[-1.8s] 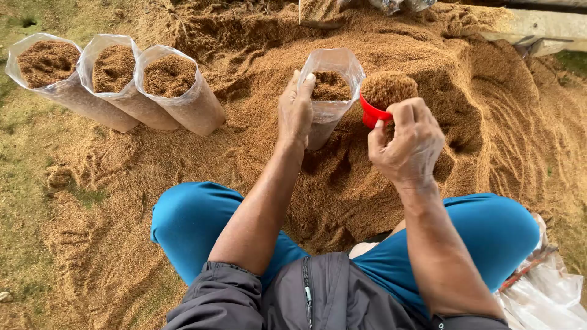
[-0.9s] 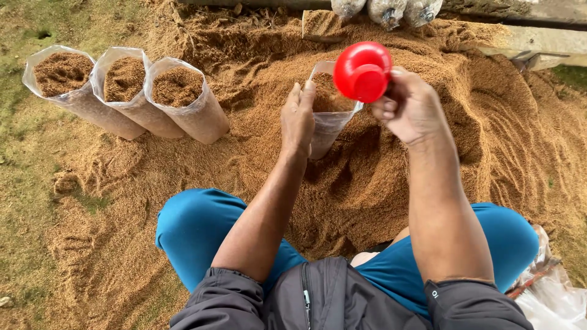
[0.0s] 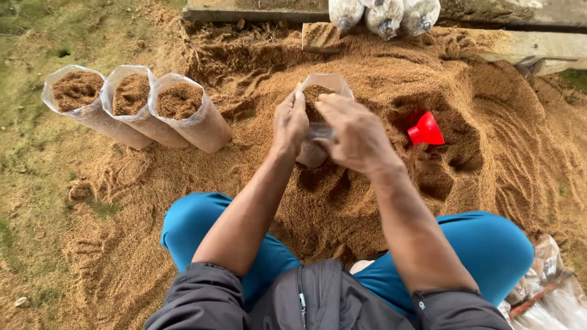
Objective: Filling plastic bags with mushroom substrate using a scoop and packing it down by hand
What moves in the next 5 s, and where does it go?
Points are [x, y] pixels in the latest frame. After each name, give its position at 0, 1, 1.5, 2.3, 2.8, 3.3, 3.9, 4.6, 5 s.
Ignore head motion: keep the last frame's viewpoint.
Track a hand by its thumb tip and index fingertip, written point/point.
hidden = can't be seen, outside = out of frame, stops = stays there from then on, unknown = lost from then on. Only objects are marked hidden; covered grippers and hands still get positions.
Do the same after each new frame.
clear plastic bag of sawdust: [320, 117] [316, 117] [316, 117] [331, 108] [323, 111] [308, 116] [309, 115] [318, 116] [321, 119]
left hand: [299, 96]/[300, 85] [294, 102]/[299, 90] [293, 100]/[295, 89] [311, 101]/[309, 91] [304, 106]/[295, 97] [285, 105]/[285, 97] [286, 104]/[290, 96] [296, 94]/[301, 89] [299, 101]/[304, 91]
right hand: [318, 131]/[320, 107] [317, 136]/[304, 114] [329, 126]/[312, 115] [317, 137]/[324, 123] [323, 120]/[314, 115] [309, 131]/[307, 130] [308, 137]/[302, 127] [326, 124]/[327, 133] [321, 121]/[303, 108]

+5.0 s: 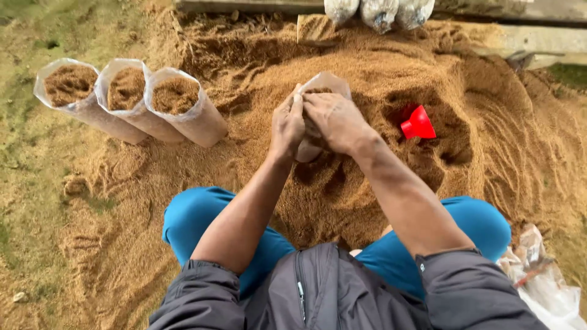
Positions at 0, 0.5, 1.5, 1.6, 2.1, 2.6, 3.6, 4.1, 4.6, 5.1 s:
red plastic scoop: [418, 125] [418, 125] [339, 149] [340, 144] [350, 134] [372, 115] [325, 104] [413, 78] [405, 110] [435, 135]
left hand: [298, 95]/[302, 86] [304, 95]/[286, 81] [308, 93]/[295, 87] [309, 93]/[294, 88] [308, 94]/[292, 88] [305, 90]/[293, 83] [275, 91]/[289, 85] [317, 98]/[309, 84] [303, 97]/[285, 77] [294, 93]/[296, 80]
right hand: [320, 116]/[302, 103] [344, 93]/[348, 79] [349, 151]/[347, 144] [347, 143]/[348, 138] [350, 141]/[352, 143] [376, 124]/[376, 124] [346, 93]/[336, 96] [432, 82]/[424, 79] [393, 106]/[419, 88] [315, 142]/[315, 95]

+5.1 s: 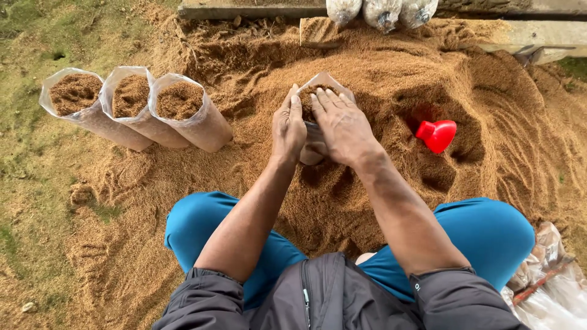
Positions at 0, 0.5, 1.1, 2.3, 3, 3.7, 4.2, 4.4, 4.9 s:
red plastic scoop: [437, 135] [437, 135] [437, 135] [438, 127] [358, 126] [347, 131] [375, 115] [379, 112] [338, 121]
left hand: [293, 98]/[295, 84] [291, 97]/[297, 86] [293, 94]/[298, 83] [353, 127]/[337, 116] [323, 101]/[314, 98] [301, 108]/[305, 86] [302, 112]/[304, 81] [302, 98]/[306, 80] [290, 97]/[306, 79]
right hand: [316, 146]/[315, 98] [324, 124]/[325, 130] [332, 121]/[319, 96] [425, 131]/[458, 130] [361, 131]/[363, 118] [353, 134]/[355, 130] [385, 122]/[383, 120] [391, 116]/[393, 113] [356, 102]/[352, 106]

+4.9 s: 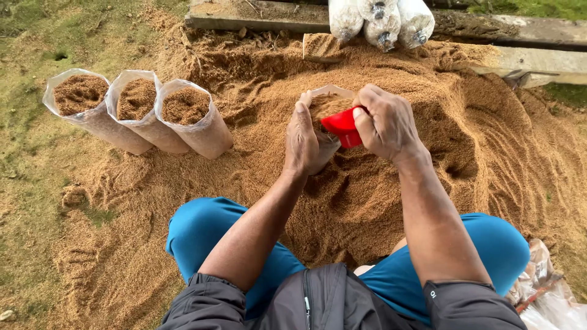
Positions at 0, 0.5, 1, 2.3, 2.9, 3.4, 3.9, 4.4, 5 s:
red plastic scoop: [344, 126] [357, 97] [432, 129] [448, 144] stops
clear plastic bag of sawdust: [326, 126] [327, 126] [326, 124] [327, 123] [329, 123] [324, 120] [245, 137] [128, 169] [105, 150]
left hand: [300, 101]/[314, 85] [315, 99]/[322, 96] [310, 106]/[297, 77] [304, 110]/[300, 97] [300, 106]/[306, 96] [288, 115]/[298, 115] [178, 133]/[193, 131] [44, 172]/[64, 167] [16, 150]/[35, 143]
right hand: [361, 110]/[357, 113] [385, 81]/[373, 91] [449, 127]/[445, 132] [351, 108]/[366, 102] [362, 102]/[357, 108] [354, 98]/[348, 105] [248, 129]/[245, 134] [115, 155]/[118, 155] [89, 118]/[85, 117]

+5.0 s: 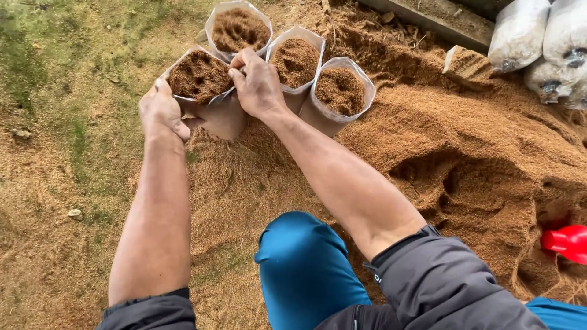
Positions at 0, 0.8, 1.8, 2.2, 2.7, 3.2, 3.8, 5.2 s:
left hand: [158, 80]/[177, 79] [242, 95]/[219, 112] [458, 185]/[435, 142] [454, 197]/[416, 201] [422, 207]/[405, 183] [407, 206]/[399, 183] [415, 211]/[403, 187] [484, 244]/[478, 229]
right hand: [234, 72]/[232, 70] [285, 157]/[284, 146] [443, 183]/[454, 186] [577, 228]/outside outside outside outside outside

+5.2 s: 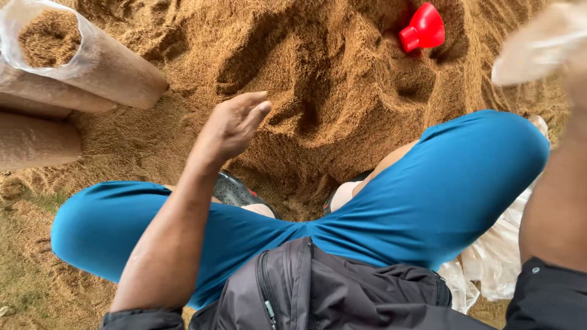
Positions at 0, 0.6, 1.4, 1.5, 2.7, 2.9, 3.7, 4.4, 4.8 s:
empty clear plastic bag: [537, 48] [236, 80] [212, 57] [219, 55] [264, 107] [260, 112] [278, 89] [285, 98] [287, 97]
left hand: [263, 106]/[267, 95] [178, 59]/[226, 48] [187, 60]/[206, 54] [210, 69]/[226, 65] [232, 91]/[236, 92] [234, 87]/[237, 88] [261, 88]/[261, 95] [276, 104]/[262, 96] [263, 96]/[267, 97]
right hand: [551, 13]/[499, 28] [282, 171]/[287, 173] [255, 75]/[260, 67] [247, 64]/[254, 38] [279, 87]/[271, 92] [256, 97]/[261, 74] [292, 66]/[293, 82] [294, 66]/[291, 76] [298, 95]/[307, 78]

